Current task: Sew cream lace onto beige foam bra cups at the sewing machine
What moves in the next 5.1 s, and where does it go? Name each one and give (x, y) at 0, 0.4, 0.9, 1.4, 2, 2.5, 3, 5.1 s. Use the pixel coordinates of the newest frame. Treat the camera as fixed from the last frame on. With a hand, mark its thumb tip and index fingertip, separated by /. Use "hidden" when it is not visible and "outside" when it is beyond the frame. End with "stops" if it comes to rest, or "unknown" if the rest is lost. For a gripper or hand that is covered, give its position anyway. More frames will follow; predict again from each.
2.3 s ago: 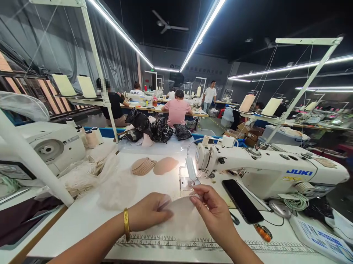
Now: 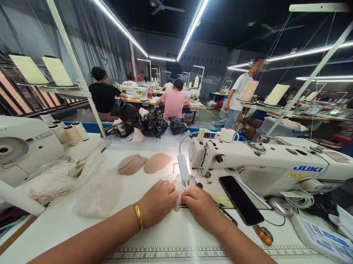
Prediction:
beige foam bra cup with cream lace: (179, 197) (181, 194) (183, 198) (184, 197) (183, 197) (184, 195) (184, 196) (180, 219)
left hand: (175, 198)/(172, 204) (174, 194)/(173, 202) (173, 196)/(175, 203) (179, 196)/(180, 201) (181, 191)/(181, 193) (182, 189)/(183, 188) (181, 185)/(182, 189) (173, 200)/(176, 197)
right hand: (189, 199)/(183, 205) (192, 201)/(183, 202) (195, 202)/(185, 204) (196, 202)/(185, 202) (194, 197)/(187, 195) (194, 195)/(188, 191) (196, 195)/(189, 194) (188, 222)/(193, 196)

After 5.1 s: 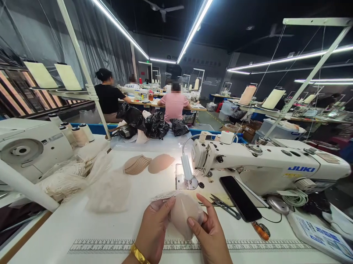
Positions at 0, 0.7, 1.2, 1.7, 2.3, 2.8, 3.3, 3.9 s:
beige foam bra cup with cream lace: (184, 214) (181, 224) (192, 204) (193, 202) (192, 201) (190, 195) (190, 195) (191, 191)
left hand: (179, 196)/(181, 194) (190, 236)/(189, 237) (179, 206)/(183, 212) (178, 206)/(184, 210) (178, 208)/(182, 211) (177, 195)/(181, 198) (174, 194)/(181, 195) (178, 192)/(184, 192)

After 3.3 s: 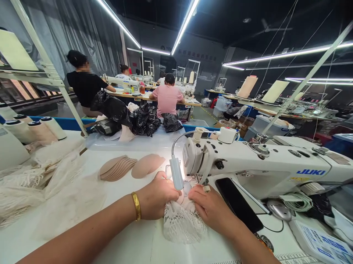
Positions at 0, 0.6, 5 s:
beige foam bra cup with cream lace: (181, 205) (182, 201) (172, 180)
left hand: (162, 205)/(170, 207) (167, 203)/(174, 203) (176, 200)/(171, 207)
right hand: (200, 200)/(191, 204) (201, 191)/(192, 189) (191, 200)/(185, 204)

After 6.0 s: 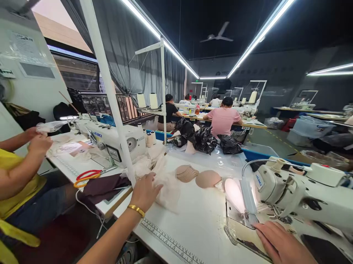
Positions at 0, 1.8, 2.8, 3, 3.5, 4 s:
cream lace piece: (167, 191) (213, 232) (233, 205) (227, 201) (215, 190) (214, 191)
beige foam bra cup: hidden (188, 171) (226, 212) (228, 205) (236, 219) (240, 220)
left hand: (161, 184)/(160, 180) (187, 162)/(189, 163) (228, 209)/(216, 201) (218, 207)/(212, 211) (228, 216)/(225, 220) (233, 219)/(230, 223)
right hand: (259, 234)/(251, 230) (231, 212)/(230, 223) (256, 222)/(247, 223) (251, 224)/(237, 222) (254, 226)/(237, 220) (257, 233)/(242, 230)

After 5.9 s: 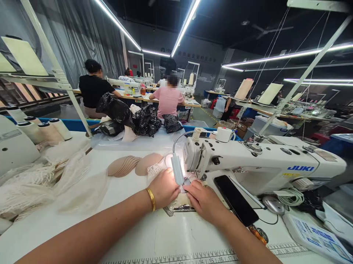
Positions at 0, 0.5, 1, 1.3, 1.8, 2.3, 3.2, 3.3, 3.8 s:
cream lace piece: (157, 174) (165, 201) (144, 224) (154, 226) (154, 219) (156, 218) (181, 229) (182, 231) (181, 226)
beige foam bra cup: (181, 197) (169, 205) (161, 233) (170, 250) (172, 244) (175, 238) (181, 202) stops
left hand: (179, 186)/(178, 188) (153, 209)/(163, 199) (153, 259)/(172, 255) (159, 222)/(166, 218) (164, 224)/(167, 211) (167, 216)/(174, 209) (169, 215)/(175, 223) (169, 215)/(175, 224) (175, 217)/(173, 220)
right hand: (190, 193)/(184, 193) (171, 203)/(174, 191) (173, 238)/(173, 218) (179, 250)/(182, 219) (184, 242)/(186, 216) (187, 236)/(188, 211) (197, 196)/(184, 197) (197, 196)/(183, 196) (193, 196)/(180, 195)

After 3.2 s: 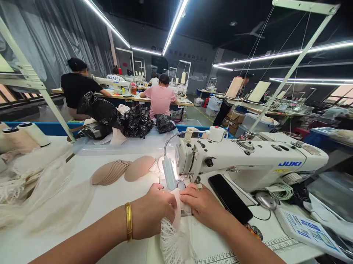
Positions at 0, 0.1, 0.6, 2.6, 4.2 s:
cream lace piece: (175, 238) (176, 240) (176, 235) (179, 215) (175, 201)
beige foam bra cup: (175, 208) (175, 209) (176, 208) (172, 195) (171, 192)
left hand: (162, 224)/(169, 232) (163, 224)/(169, 234) (169, 227)/(167, 230) (159, 202)/(165, 206) unknown
right hand: (192, 200)/(178, 201) (192, 200)/(177, 201) (187, 200)/(174, 201) (190, 207)/(182, 216) (188, 204)/(178, 193)

